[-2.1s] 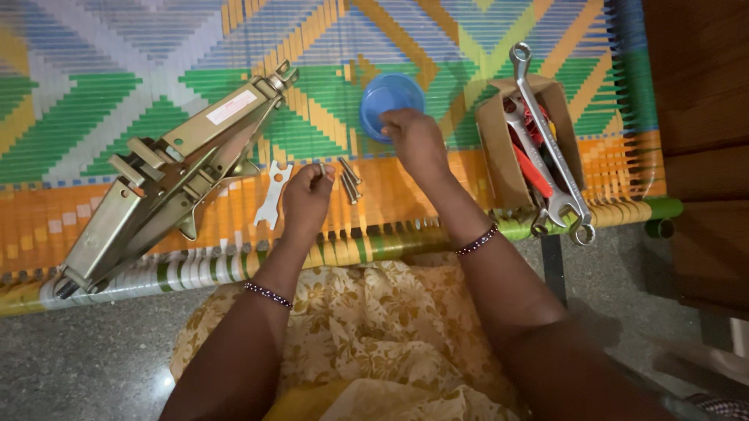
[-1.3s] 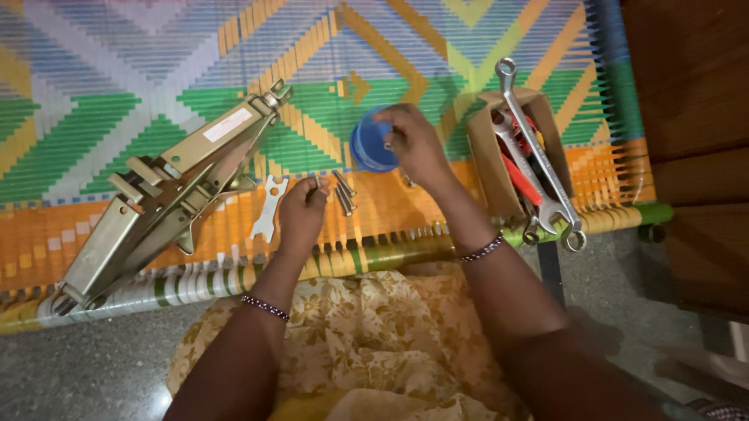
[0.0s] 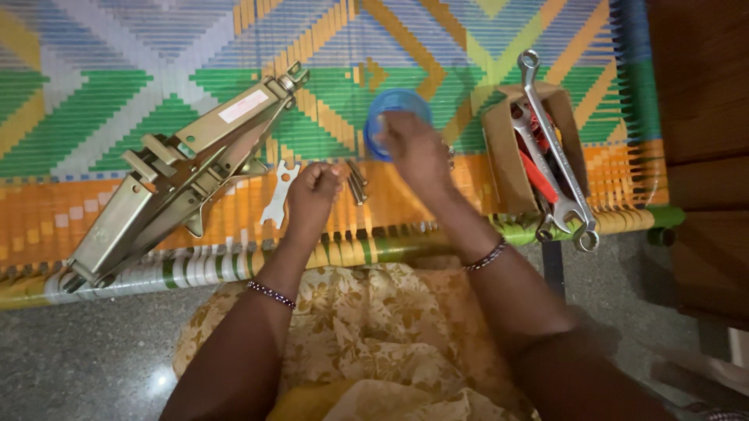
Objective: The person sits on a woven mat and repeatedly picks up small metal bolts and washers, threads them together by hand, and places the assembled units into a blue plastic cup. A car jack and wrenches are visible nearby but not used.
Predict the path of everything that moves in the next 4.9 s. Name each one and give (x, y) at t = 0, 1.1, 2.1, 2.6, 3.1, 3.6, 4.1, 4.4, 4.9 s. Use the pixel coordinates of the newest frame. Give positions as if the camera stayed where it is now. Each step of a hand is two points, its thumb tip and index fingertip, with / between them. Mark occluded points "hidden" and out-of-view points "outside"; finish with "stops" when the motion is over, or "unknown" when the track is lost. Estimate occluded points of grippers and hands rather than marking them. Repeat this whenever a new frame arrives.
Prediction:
long metal bolt: (355, 191) hidden hidden (334, 174) (333, 178) (340, 182) (339, 187) (350, 190) (354, 198)
left hand: (336, 168)/(339, 176) (351, 195)/(342, 179) (357, 202)/(339, 177) (343, 186)/(333, 162) (330, 181)/(327, 159) (338, 180)/(335, 169) (340, 177)/(325, 186) (337, 175)/(332, 182) (340, 169)/(330, 178)
right hand: (380, 132)/(386, 116) (354, 176)/(355, 168) (412, 125)/(407, 112) (370, 181)/(372, 178) (356, 192)/(360, 190) (340, 197)/(347, 184) (338, 198)/(350, 188) (345, 185)/(345, 184) (347, 196)/(342, 185)

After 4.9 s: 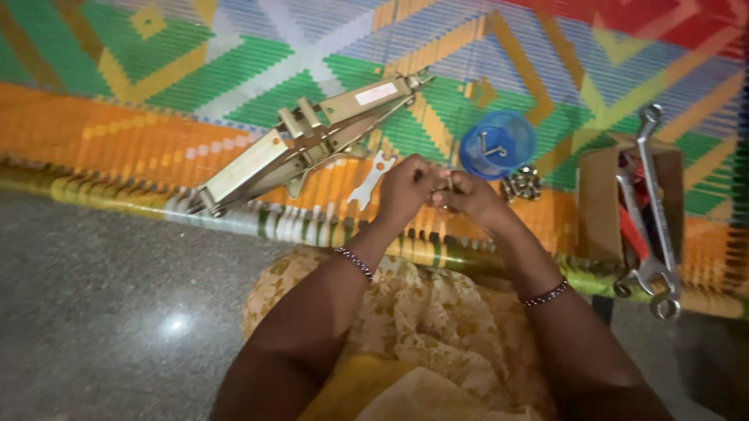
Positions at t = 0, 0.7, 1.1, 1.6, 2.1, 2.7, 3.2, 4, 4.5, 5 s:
blue plastic cup: (497, 145) (497, 145) (497, 145) (497, 145) (481, 174) (456, 213) (466, 206) (470, 215) stops
long metal bolt: (451, 184) (448, 193) (480, 172) (521, 144) (544, 146) (478, 195) (488, 188) (504, 176) hidden hidden
long metal bolt: (444, 201) (443, 194) hidden hidden hidden hidden hidden (525, 183) hidden hidden
left hand: (441, 171)/(429, 177) (442, 177)/(423, 187) (431, 171)/(429, 187) (440, 190)/(439, 182) (468, 183)/(448, 160) (438, 216)/(446, 206) (448, 200)/(453, 187) (448, 198)/(454, 186) (449, 193)/(454, 182) (452, 214)/(439, 197)
right hand: (438, 197)/(436, 187) (433, 199)/(444, 194) (484, 161)/(487, 155) (516, 152)/(524, 141) (542, 150)/(540, 150) (471, 209)/(471, 197) (451, 223)/(455, 219) (503, 189)/(500, 175) (486, 204)/(475, 192) (480, 219)/(474, 205)

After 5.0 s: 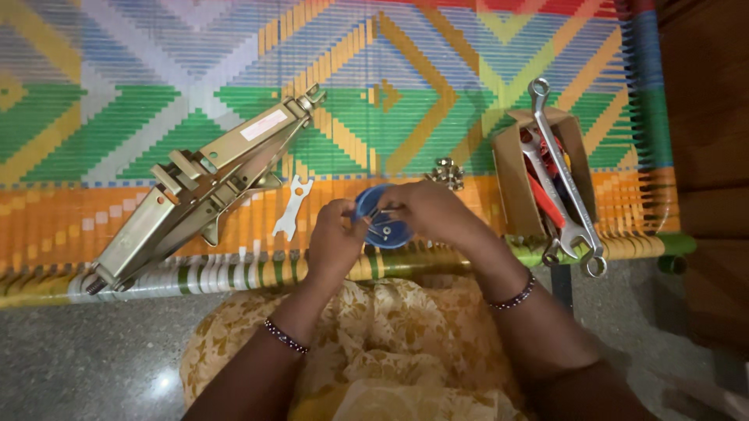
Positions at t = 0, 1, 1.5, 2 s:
left hand: (366, 219)/(351, 204) (357, 204)/(354, 179) (378, 223)/(363, 197) (365, 215)/(360, 184)
right hand: (392, 218)/(384, 206) (385, 222)/(384, 214) (473, 133)/(473, 126) (425, 193)/(433, 190)

